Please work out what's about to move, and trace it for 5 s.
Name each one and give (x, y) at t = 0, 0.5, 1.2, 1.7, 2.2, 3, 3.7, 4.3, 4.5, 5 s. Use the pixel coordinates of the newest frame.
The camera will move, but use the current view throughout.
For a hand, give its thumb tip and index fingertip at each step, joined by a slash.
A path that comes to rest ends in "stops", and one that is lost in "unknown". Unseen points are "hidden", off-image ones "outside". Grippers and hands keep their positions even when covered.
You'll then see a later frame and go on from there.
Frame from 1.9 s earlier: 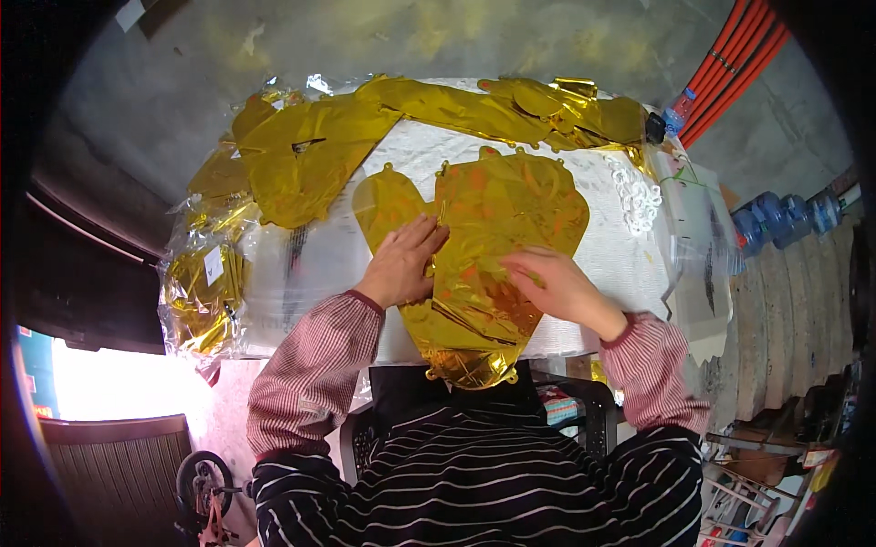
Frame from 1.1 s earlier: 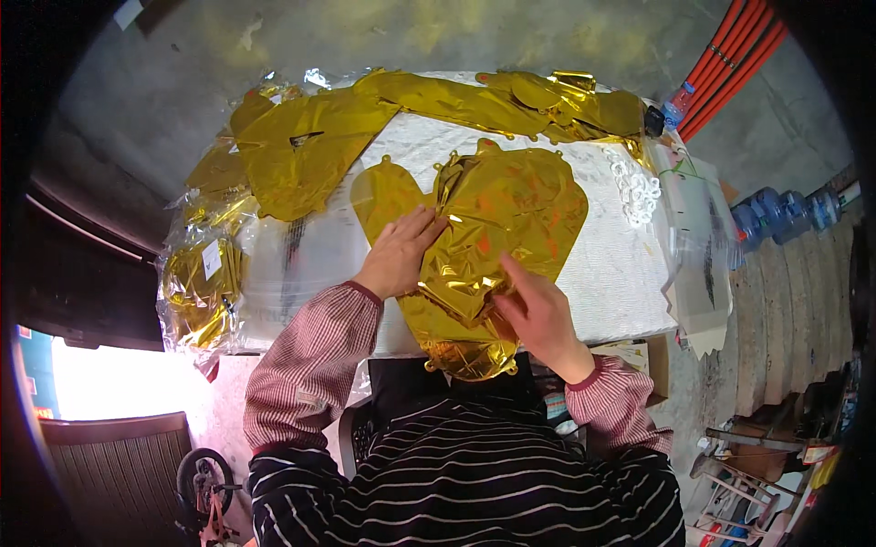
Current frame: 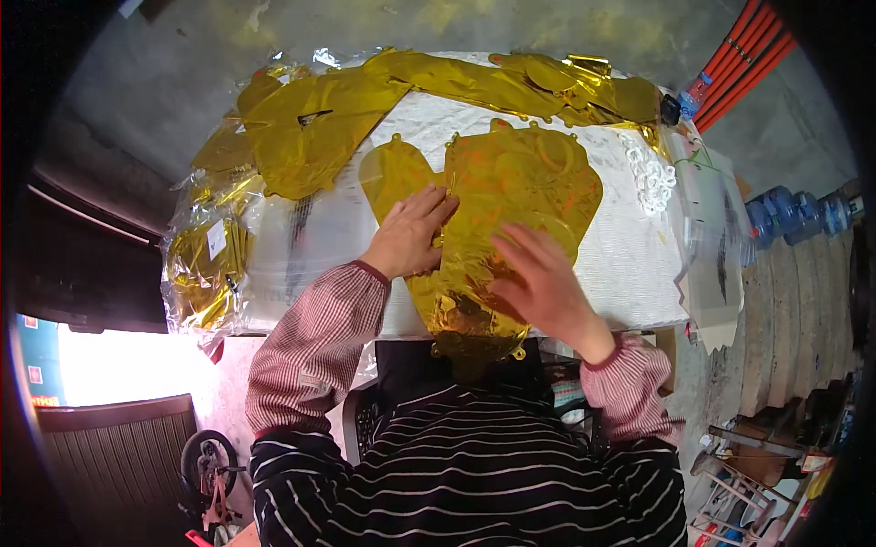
left hand: (430, 245)/(454, 197) (445, 243)/(449, 185) (462, 248)/(454, 190) (460, 249)/(457, 198) (459, 248)/(456, 201) (458, 249)/(456, 204) (460, 270)/(457, 203) stops

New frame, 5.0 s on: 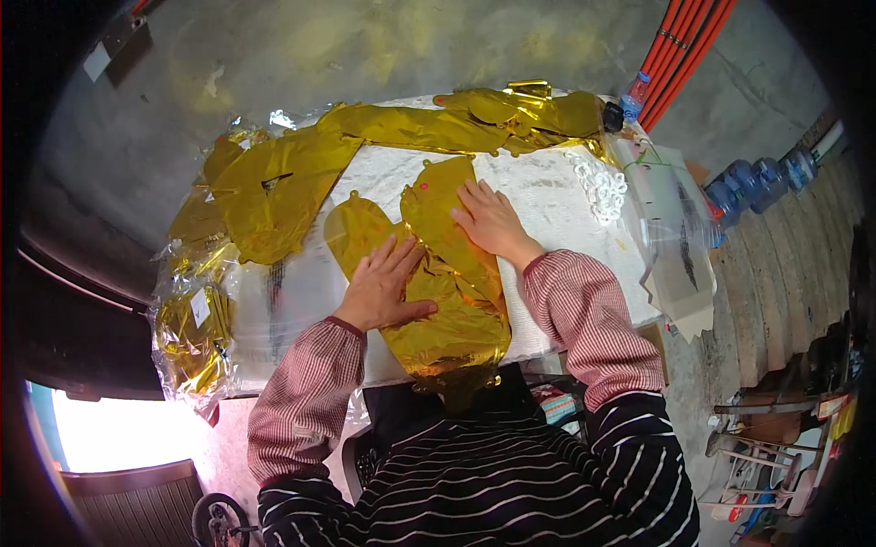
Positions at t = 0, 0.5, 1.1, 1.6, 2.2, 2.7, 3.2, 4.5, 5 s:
left hand: (431, 310)/(418, 248) (429, 307)/(418, 248) (431, 306)/(417, 247) (428, 307)/(416, 248) (428, 307)/(416, 247) (434, 310)/(438, 272) (495, 393)/(504, 340) (369, 253)/(330, 239) (377, 301)/(374, 309)
right hand: (455, 211)/(462, 184) (500, 275)/(502, 241) (504, 336)/(509, 287) (465, 271)/(476, 228) (459, 255)/(470, 213) stops

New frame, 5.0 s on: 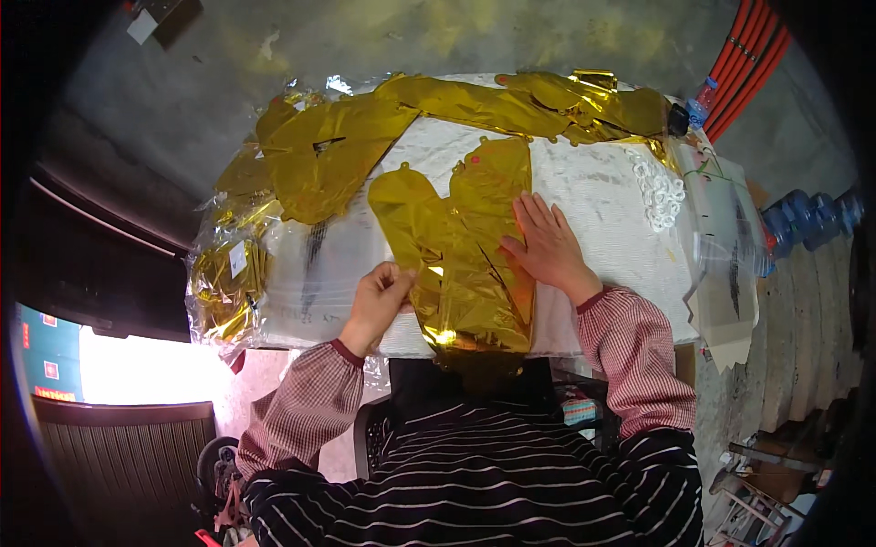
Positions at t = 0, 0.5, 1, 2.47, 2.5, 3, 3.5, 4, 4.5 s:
gold foil balloon stack: (469, 252) (470, 250) (484, 253) stops
left hand: (416, 273)/(412, 281) (415, 234)/(405, 222) (448, 198)/(449, 180) (470, 242)/(477, 218) (469, 242)/(477, 218) (470, 242)/(477, 218) (465, 241)/(471, 216) (466, 243)/(471, 217) (447, 265)/(441, 241)

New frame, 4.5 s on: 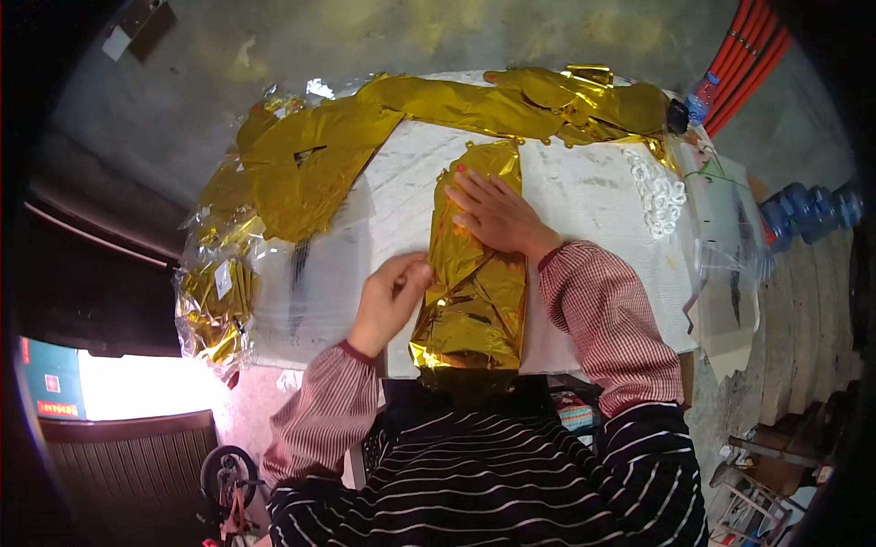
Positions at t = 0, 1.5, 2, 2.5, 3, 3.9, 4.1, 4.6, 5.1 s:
left hand: (432, 281)/(425, 255) (441, 297)/(440, 260) unknown
right hand: (459, 218)/(451, 188) (481, 162)/(468, 143) (467, 190)/(451, 174) (448, 229)/(433, 200) (457, 205)/(454, 172) (452, 217)/(442, 181) (447, 237)/(429, 206) (443, 240)/(425, 206) (438, 242)/(424, 206)

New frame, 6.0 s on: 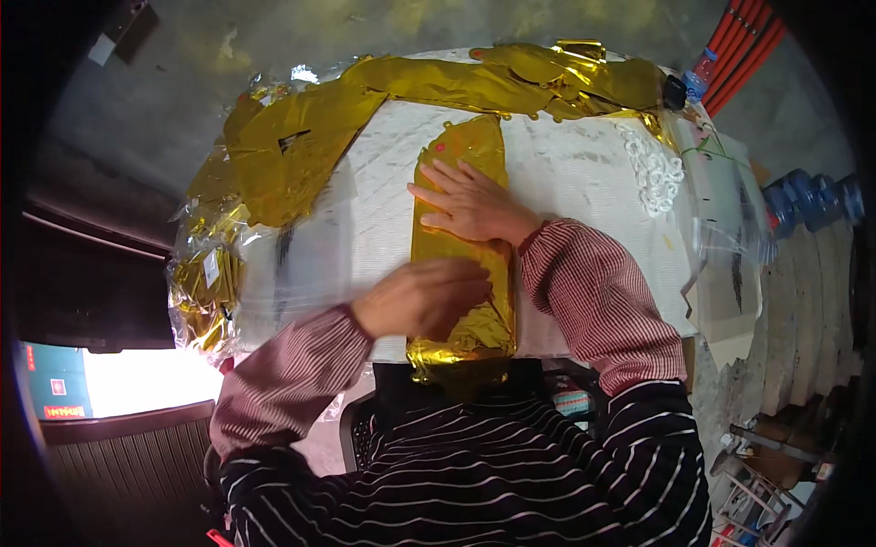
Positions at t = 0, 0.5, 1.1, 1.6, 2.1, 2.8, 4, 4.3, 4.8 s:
left hand: (461, 312)/(484, 285) (458, 254)/(480, 238) (471, 221)/(485, 192) (487, 224)/(504, 197) stops
right hand: (427, 224)/(413, 186) (430, 197)/(412, 174) (507, 174)/(492, 165) (510, 270)/(496, 224) (515, 414)/(486, 355) (467, 451)/(426, 412) (513, 334)/(485, 287) (487, 294)/(453, 268) (485, 292)/(454, 269)

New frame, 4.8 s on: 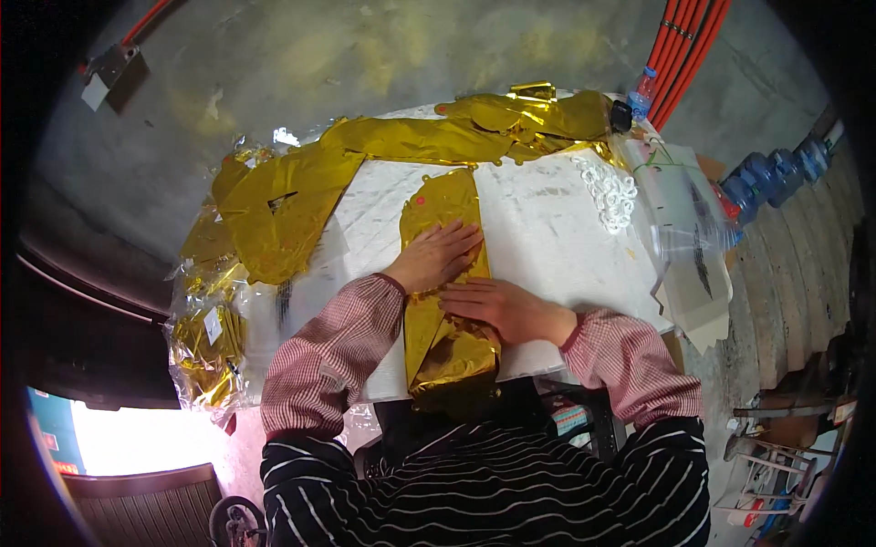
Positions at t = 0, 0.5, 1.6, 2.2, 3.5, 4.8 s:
gold foil balloon stack: (448, 287) (445, 279) (442, 232) (447, 251) (443, 253) (453, 298)
left hand: (465, 263)/(478, 235) (392, 276)/(413, 255) (407, 252)/(409, 257) (415, 278)/(420, 281) (446, 322)/(428, 275) (455, 352)/(431, 306)
right hand: (472, 326)/(442, 309) (474, 316)/(444, 303) (485, 237)/(480, 234) (490, 279)/(491, 247) (458, 267)/(463, 227) (501, 295)/(496, 300)

